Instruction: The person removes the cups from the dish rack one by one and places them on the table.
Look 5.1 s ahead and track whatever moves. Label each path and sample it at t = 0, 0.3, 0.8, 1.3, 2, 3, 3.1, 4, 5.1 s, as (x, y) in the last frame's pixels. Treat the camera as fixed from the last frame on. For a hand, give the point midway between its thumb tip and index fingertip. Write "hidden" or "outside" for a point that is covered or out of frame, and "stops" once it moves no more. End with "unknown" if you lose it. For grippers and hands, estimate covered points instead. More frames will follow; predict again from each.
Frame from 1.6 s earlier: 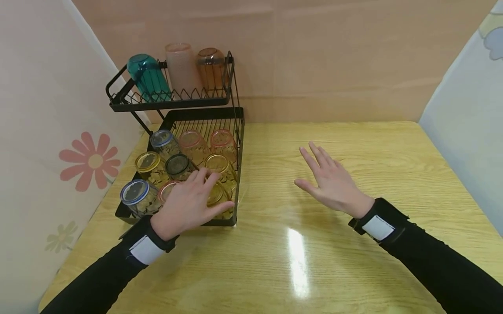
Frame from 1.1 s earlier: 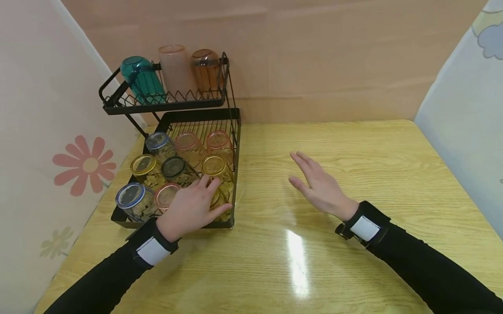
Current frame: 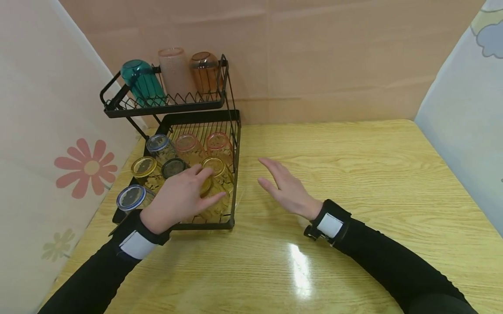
yellow transparent cup: (214, 194) (229, 186) (273, 165) (308, 148) (321, 164) (303, 165) (300, 162) (275, 144) (278, 141)
left hand: (221, 188) (236, 175) (273, 155) (304, 142) (321, 160) (248, 173) (244, 170) (224, 144) (232, 159)
right hand: (263, 168) (276, 164) (312, 150) (342, 138) (338, 145) (299, 157) (295, 155) (270, 133) (290, 123)

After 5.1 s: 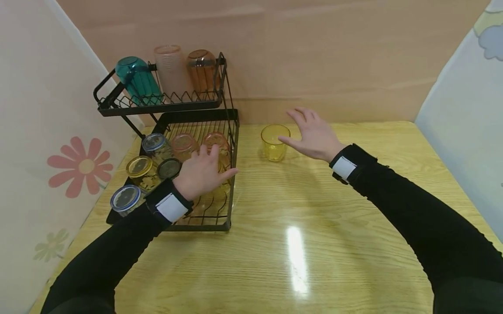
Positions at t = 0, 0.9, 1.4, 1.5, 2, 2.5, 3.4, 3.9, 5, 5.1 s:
yellow transparent cup: (217, 187) (215, 180) (218, 175) (218, 172) (218, 165) (241, 157) (293, 158) (320, 164) (320, 178) (320, 176)
left hand: (229, 160) (225, 161) (224, 157) (223, 155) (218, 141) (238, 141) (286, 147) (313, 153) (274, 176) (269, 175)
right hand: (288, 124) (324, 141) (345, 150) (347, 152) (349, 163) (326, 162) (327, 144) (338, 146) (323, 156) (322, 155)

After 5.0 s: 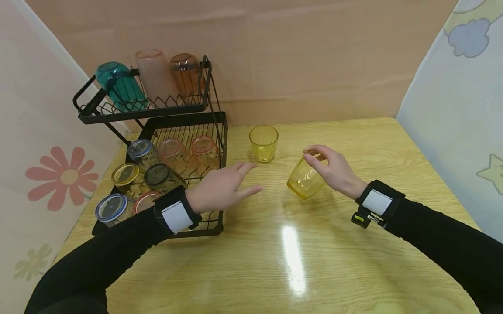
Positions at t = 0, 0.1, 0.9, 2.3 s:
yellow transparent cup: (307, 176) (307, 174) (300, 150) (296, 142)
left hand: (263, 177) (258, 175) (215, 149) (212, 136)
right hand: (310, 154) (309, 153) (297, 138) unknown

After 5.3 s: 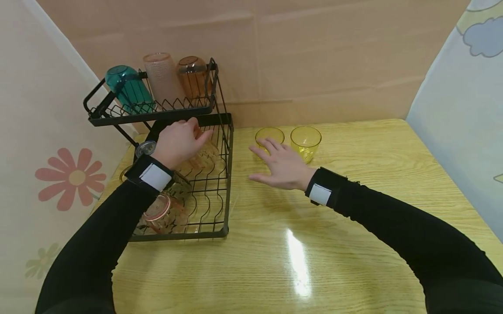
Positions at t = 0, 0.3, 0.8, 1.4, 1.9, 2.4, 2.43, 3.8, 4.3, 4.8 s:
pink transparent cup: (206, 153) (204, 154) (201, 153) (231, 161) (242, 163) (257, 173) (259, 173) (338, 162) (340, 151) (338, 149)
left hand: (205, 134) (200, 139) (197, 134) (220, 149) (232, 150) (250, 165) (250, 166) (234, 184) (208, 169) (185, 165)
right hand: (252, 162) (243, 162) (233, 150) (245, 141) (252, 145) (268, 150) (270, 151) (334, 150) (337, 138) (334, 136)

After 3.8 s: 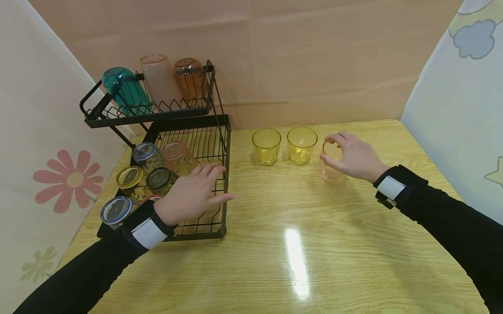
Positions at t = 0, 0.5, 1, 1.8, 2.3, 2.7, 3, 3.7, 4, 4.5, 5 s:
pink transparent cup: (332, 160) (335, 150) (332, 147) stops
pink transparent cup: (157, 211) (157, 211) (157, 211) (157, 211) (157, 211) (157, 211) (157, 211) (166, 212) (164, 208) (157, 199) (169, 185)
left hand: (231, 184) (206, 169) (182, 166) (153, 172) (156, 187) (165, 197) (164, 201) (168, 206) (166, 205) (153, 193) (163, 177)
right hand: (330, 150) (332, 138) (330, 136) (329, 114) (307, 118) (284, 136) (272, 148) (249, 161) (236, 167) unknown

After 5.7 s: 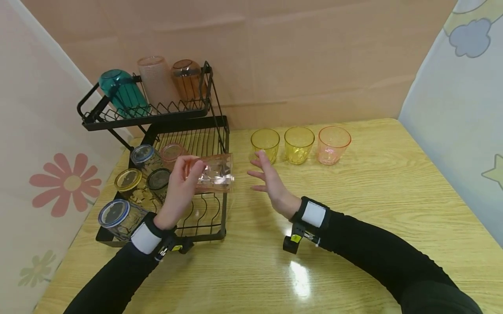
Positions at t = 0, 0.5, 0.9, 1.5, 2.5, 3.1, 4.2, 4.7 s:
pink transparent cup: (209, 174) (247, 169) (259, 171) (287, 174) (349, 170) (369, 155) (362, 146) (363, 146)
left hand: (203, 162) (238, 158) (254, 161) (265, 179) (215, 187) (184, 175) (157, 159) (159, 156)
right hand: (261, 152) (274, 145) (273, 154) (298, 154) (346, 158) (367, 143) (365, 131) (360, 108)

